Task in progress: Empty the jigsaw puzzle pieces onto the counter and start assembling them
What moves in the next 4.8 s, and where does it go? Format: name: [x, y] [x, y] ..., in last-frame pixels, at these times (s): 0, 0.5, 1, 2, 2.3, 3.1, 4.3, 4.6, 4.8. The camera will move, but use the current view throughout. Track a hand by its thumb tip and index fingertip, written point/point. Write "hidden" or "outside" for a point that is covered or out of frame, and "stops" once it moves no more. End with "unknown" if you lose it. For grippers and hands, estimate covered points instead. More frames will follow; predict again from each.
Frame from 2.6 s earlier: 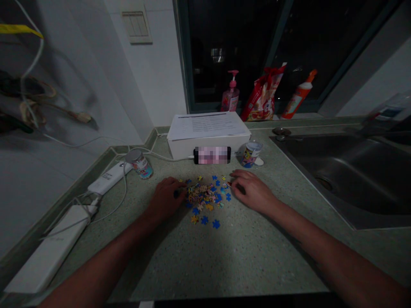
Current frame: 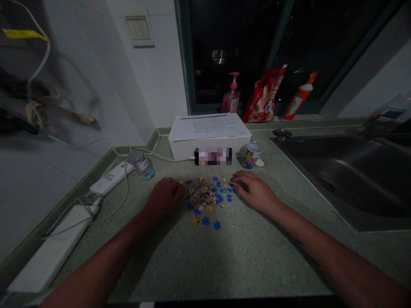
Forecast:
blue puzzle piece: hidden hidden hidden [213, 183] [231, 183] stops
left hand: [180, 188]/[181, 193] [176, 184]/[177, 188] [181, 188]/[184, 190] [182, 189]/[184, 190] [182, 189]/[184, 190] [184, 190]/[186, 190] [180, 181]/[182, 177] [189, 192]/[195, 191] [187, 192]/[192, 191]
right hand: [237, 184]/[231, 184] [236, 185]/[231, 184] [219, 195]/[212, 193] [216, 181]/[214, 184] [235, 178]/[232, 181] [238, 178]/[236, 180] stops

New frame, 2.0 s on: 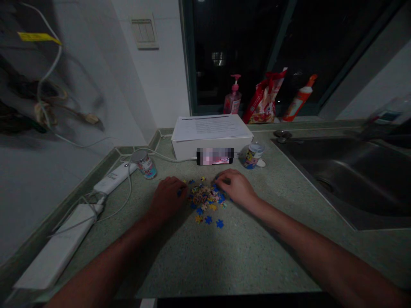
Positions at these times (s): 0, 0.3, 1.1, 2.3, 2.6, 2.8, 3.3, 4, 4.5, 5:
blue puzzle piece: [215, 183] [233, 182] stops
yellow patterned puzzle piece: hidden hidden hidden hidden hidden hidden hidden [200, 186] [183, 180] [184, 180]
left hand: [185, 188]/[187, 190] [185, 189]/[187, 190] [186, 189]/[188, 190] [182, 181]/[184, 177] [192, 192]/[197, 191] [190, 192]/[194, 191] [198, 189]/[205, 186] [199, 188]/[200, 188] [178, 178]/[179, 180] [174, 180]/[174, 184]
right hand: [218, 181]/[216, 183] [236, 178]/[233, 181] [239, 178]/[237, 180] stops

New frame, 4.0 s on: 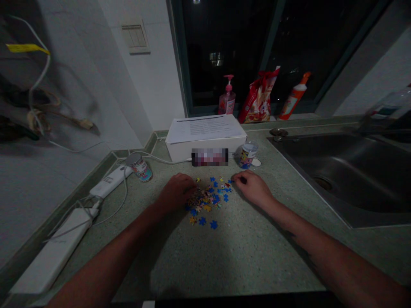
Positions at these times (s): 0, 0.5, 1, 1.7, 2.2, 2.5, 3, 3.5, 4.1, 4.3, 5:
yellow patterned puzzle piece: [194, 187] [177, 182] stops
left hand: [195, 189]/[196, 189] [174, 180]/[175, 182] [170, 182]/[170, 186] [195, 205]/[196, 201] [194, 203]/[194, 201] [199, 203]/[203, 199] stops
right hand: [237, 180]/[232, 181] [237, 180]/[232, 181] [237, 180]/[232, 181] [237, 180]/[232, 181] [235, 179]/[231, 181] [213, 196]/[207, 190] [212, 197]/[206, 192] [213, 197]/[209, 193] [214, 198]/[212, 193] [216, 192]/[214, 189] [223, 177]/[222, 177]

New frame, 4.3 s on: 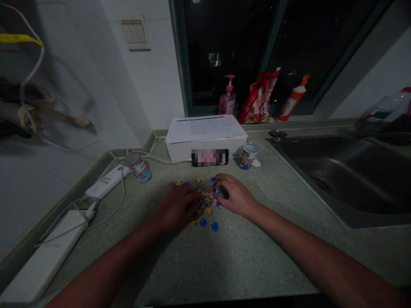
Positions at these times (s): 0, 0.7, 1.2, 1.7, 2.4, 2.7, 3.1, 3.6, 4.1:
left hand: [199, 203]/[201, 200] [199, 203]/[202, 200] [198, 201]/[200, 200] [187, 192]/[191, 191] [183, 188]/[187, 188] stops
right hand: [216, 193]/[215, 190] [223, 178]/[222, 178] [224, 177]/[222, 174] [215, 194]/[212, 193] [214, 196]/[213, 198] [213, 198]/[211, 193] [214, 195]/[213, 195] [224, 185]/[222, 186] [217, 181]/[214, 183]

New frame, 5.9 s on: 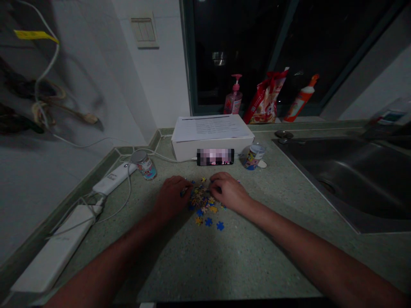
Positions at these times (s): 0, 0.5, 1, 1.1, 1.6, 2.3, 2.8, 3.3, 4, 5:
pile of jigsaw puzzle pieces: [204, 200] [205, 200] [212, 200] [211, 200] [211, 200] [213, 200] [211, 200] [211, 201] [213, 201] [207, 201]
left hand: [189, 188]/[193, 188] [190, 189]/[194, 190] [208, 213]/[214, 204] [207, 212]/[213, 204] [206, 208]/[212, 202] [207, 210]/[211, 205] [203, 204]/[208, 200] [203, 202]/[207, 198] [203, 202]/[208, 197] [197, 194]/[201, 190]
right hand: [213, 189]/[211, 192] [219, 185]/[216, 188] [216, 199]/[211, 199] [216, 201]/[211, 199] [215, 203]/[211, 199] [221, 197]/[216, 191] [220, 204]/[217, 202] [223, 207]/[222, 211] [237, 188]/[234, 193] [214, 195]/[220, 194]

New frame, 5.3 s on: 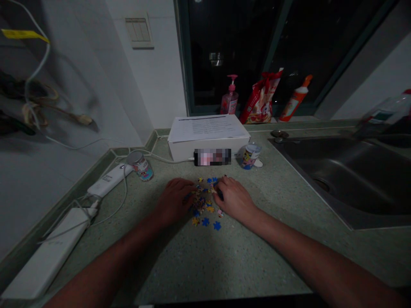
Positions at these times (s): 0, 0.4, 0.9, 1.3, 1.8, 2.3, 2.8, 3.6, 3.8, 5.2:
left hand: [194, 194]/[198, 191] [194, 194]/[198, 191] [192, 193]/[196, 189] [196, 196]/[200, 193] [196, 196]/[198, 192] [194, 193]/[196, 192] [192, 189]/[195, 191] [188, 186]/[192, 186] [186, 198]/[190, 199] [187, 191]/[190, 191]
right hand: [216, 193]/[217, 192] [215, 193]/[218, 195] [216, 193]/[214, 191] [227, 183]/[224, 182] [225, 184]/[221, 183] [225, 184]/[220, 184] [225, 184]/[221, 184] stops

